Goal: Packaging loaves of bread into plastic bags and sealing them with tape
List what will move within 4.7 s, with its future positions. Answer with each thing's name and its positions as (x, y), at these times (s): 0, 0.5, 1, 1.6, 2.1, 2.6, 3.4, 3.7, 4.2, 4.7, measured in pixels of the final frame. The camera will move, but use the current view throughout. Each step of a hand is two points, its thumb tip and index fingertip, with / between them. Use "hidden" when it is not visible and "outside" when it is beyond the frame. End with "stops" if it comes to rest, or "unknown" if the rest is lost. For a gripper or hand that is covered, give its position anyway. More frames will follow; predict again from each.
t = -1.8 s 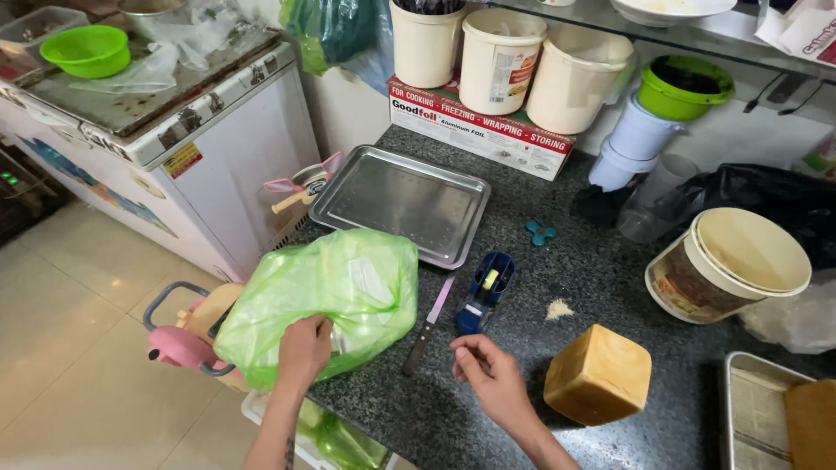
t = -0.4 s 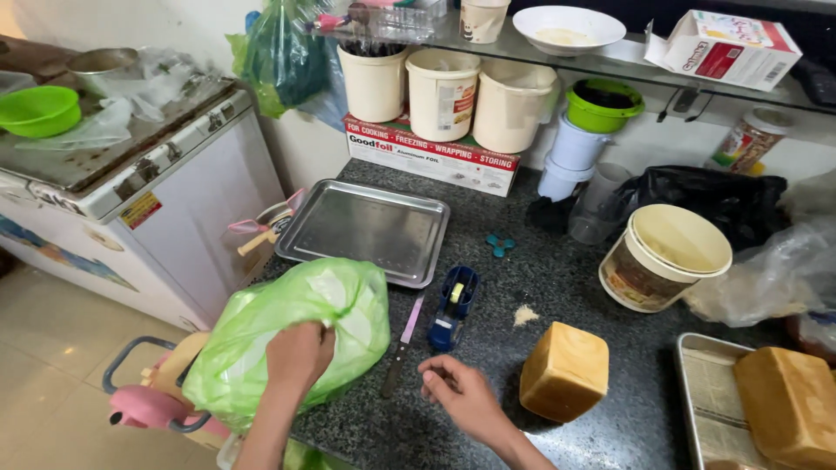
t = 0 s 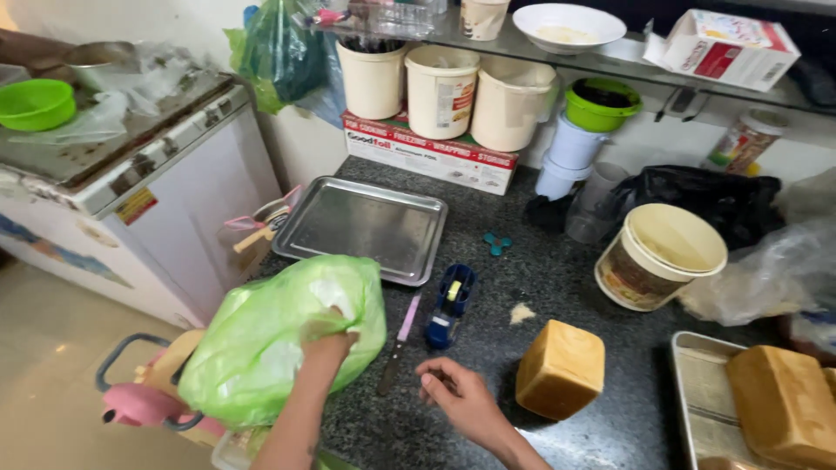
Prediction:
green plastic bag: (282, 337) (292, 338) (295, 326) stops
clear plastic bag: hidden hidden (300, 315) (483, 419) (603, 456) outside (641, 411) (582, 433) (565, 369) (550, 385)
left hand: (350, 311)/(343, 308) (293, 284)/(282, 301) (277, 313)/(298, 313) (472, 355)/(472, 326) (558, 385)/(546, 395) (653, 383)/(666, 412) (586, 306)/(581, 346) (545, 354)/(546, 358) (542, 327)/(538, 326) (518, 356)/(517, 361)
right hand: (426, 376)/(417, 373) (434, 364)/(424, 365) (421, 360)/(412, 346) (511, 351)/(504, 339) (631, 406)/(627, 413) (698, 413)/(664, 411) (725, 350)/(727, 381) (631, 379)/(639, 399) (610, 342)/(611, 351) (569, 376)/(559, 368)

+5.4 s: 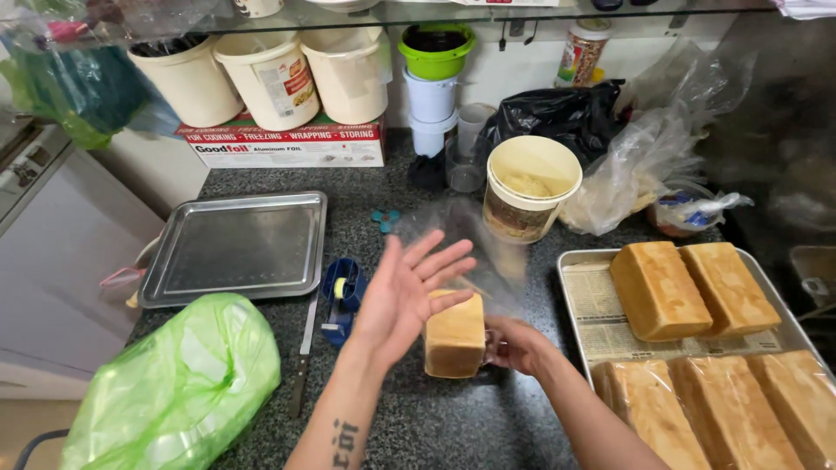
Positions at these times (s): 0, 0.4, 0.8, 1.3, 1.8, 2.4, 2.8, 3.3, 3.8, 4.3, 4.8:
clear plastic bag: (464, 281) (457, 287) (446, 318) (451, 324) (448, 323) (451, 330) (448, 331) (374, 416) outside (440, 396) (454, 328)
loaf of bread: (455, 336) (455, 336) (455, 336) (455, 336) (455, 336) (455, 330) (453, 330) (382, 413) outside (445, 404) (455, 347)
left hand: (390, 232)/(443, 236) (384, 309)/(417, 293) (403, 335)/(410, 321) (404, 332)/(411, 315) (393, 332)/(398, 310) (410, 336)/(407, 317) (416, 350)/(418, 329) (329, 462)/outside unknown
right hand: (475, 316)/(478, 328) (534, 311)/(508, 291) (525, 318)/(483, 299) (516, 312)/(479, 300) (506, 311)/(486, 300) (499, 313)/(463, 303) (488, 319)/(454, 320) (418, 380)/(391, 389) (358, 438)/(344, 429) (473, 344)/(482, 358) (497, 317)/(502, 313)

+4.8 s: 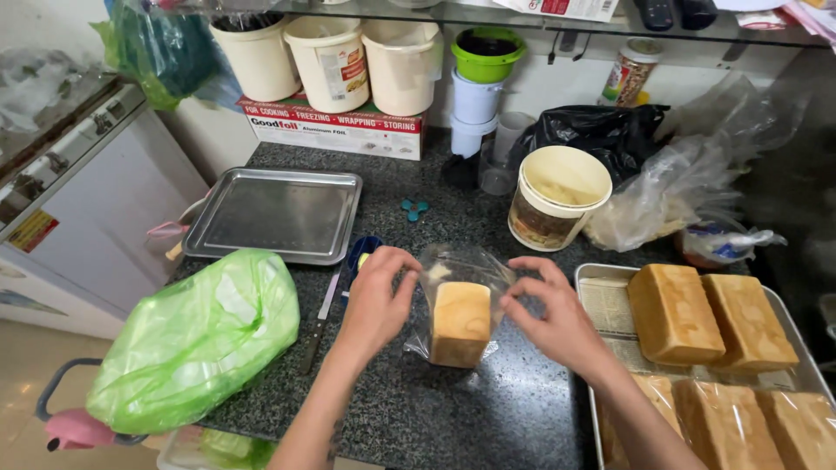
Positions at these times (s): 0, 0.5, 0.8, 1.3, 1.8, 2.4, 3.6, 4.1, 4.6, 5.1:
left hand: (414, 275)/(418, 274) (440, 258)/(431, 262) (448, 254)/(435, 257) (431, 263)/(432, 236) (423, 266)/(419, 251) (409, 319)/(411, 305) (440, 314)/(413, 305) (439, 296)/(421, 290) (433, 286)/(422, 277) (442, 291)/(445, 287)
right hand: (503, 302)/(509, 300) (502, 266)/(500, 248) (504, 262)/(505, 244) (511, 270)/(505, 244) (509, 268)/(504, 255) (519, 306)/(493, 298) (462, 313)/(492, 300) (464, 309)/(491, 300) (463, 307)/(484, 297) (463, 306)/(483, 296)

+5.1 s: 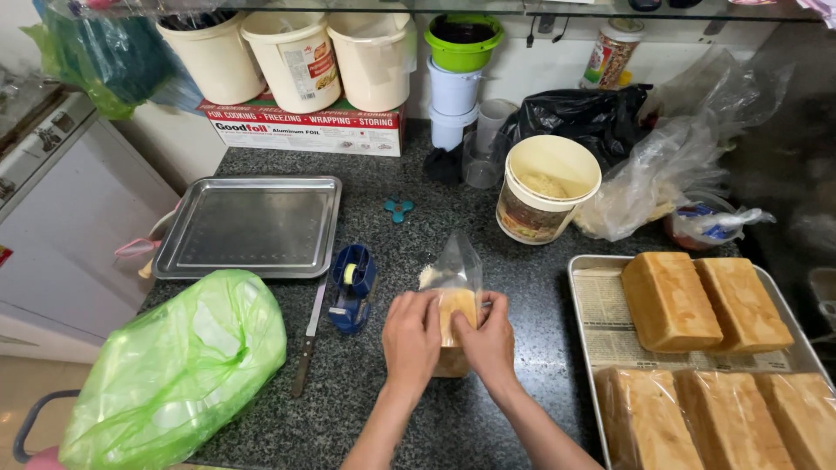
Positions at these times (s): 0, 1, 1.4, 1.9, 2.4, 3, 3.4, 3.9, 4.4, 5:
clear plastic bag: (453, 300) (449, 305) (440, 328) (442, 326) (441, 322) (436, 334) (447, 334) (444, 323) (425, 331) (418, 332)
loaf of bread: (452, 329) (450, 327) (445, 338) (447, 338) (446, 334) (443, 338) (450, 339) (447, 330) (425, 334) (416, 334)
left hand: (436, 303)/(439, 298) (445, 355)/(456, 332) (463, 276)/(454, 246) (456, 276)/(461, 274) (467, 276)/(453, 234) (456, 298)/(466, 285) (457, 333)/(465, 299) (448, 360)/(459, 321) (394, 346)/(425, 315) (340, 316)/(326, 300)
right hand: (459, 315)/(478, 302) (456, 346)/(453, 317) (450, 346)/(446, 323) (447, 349)/(446, 321) (442, 349)/(443, 319) (436, 364)/(444, 324) (447, 355)/(447, 316) (444, 351)/(462, 315) (422, 360)/(417, 299) (421, 365)/(412, 310)

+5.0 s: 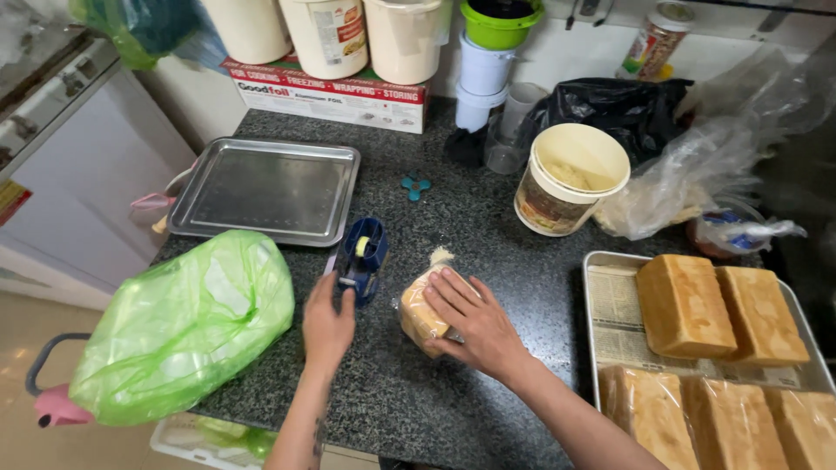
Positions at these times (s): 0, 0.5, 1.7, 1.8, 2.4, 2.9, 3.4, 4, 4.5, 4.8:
strip of clear tape: hidden hidden (345, 290) (345, 293) (418, 314) (422, 313) (420, 318) (414, 324) (418, 321) hidden
left hand: (349, 290)/(335, 272) (357, 273)/(354, 278) (345, 296)/(345, 308) (343, 297)/(340, 310) (415, 296)/(418, 310) (425, 299)/(424, 321) (425, 309)/(419, 326) (408, 323)/(413, 330) (412, 321)/(414, 325) (414, 321)/(407, 319)

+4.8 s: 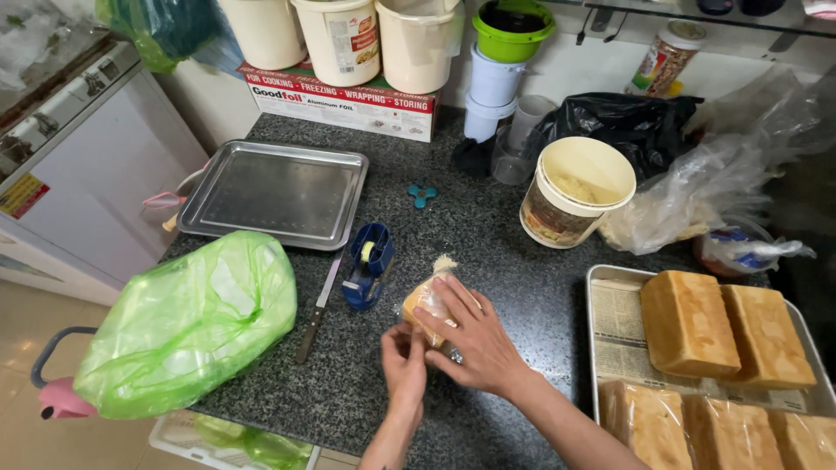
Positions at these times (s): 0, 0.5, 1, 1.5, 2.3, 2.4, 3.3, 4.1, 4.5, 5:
clear plastic bag: (428, 311) (445, 314) (457, 355) (489, 373) (631, 342) (652, 322) (640, 317) stops
loaf of bread: (428, 312) (445, 314) (457, 356) (488, 374) (634, 343) (653, 322) (640, 317) stops
loaf of bread: (688, 324) (688, 324) (688, 324) (688, 324) (688, 324) (688, 324) (688, 324) (689, 325) (754, 326) (506, 318)
left hand: (417, 329)/(410, 327) (429, 333)/(415, 311) (437, 300)/(440, 272) (461, 299)/(468, 296) (500, 307)/(513, 306) (497, 318)/(506, 315) (517, 344)/(521, 341) (706, 283)/(683, 282) (778, 288)/(780, 261) (483, 290)/(475, 280)
right hand: (425, 353)/(417, 306) (428, 354)/(490, 302) (483, 332)/(474, 311) (512, 343)/(501, 325) (667, 315)/(626, 327) (683, 293)/(647, 307) (735, 348)/(744, 340) (736, 347)/(716, 347) (802, 362)/(776, 344) (557, 320)/(545, 315)

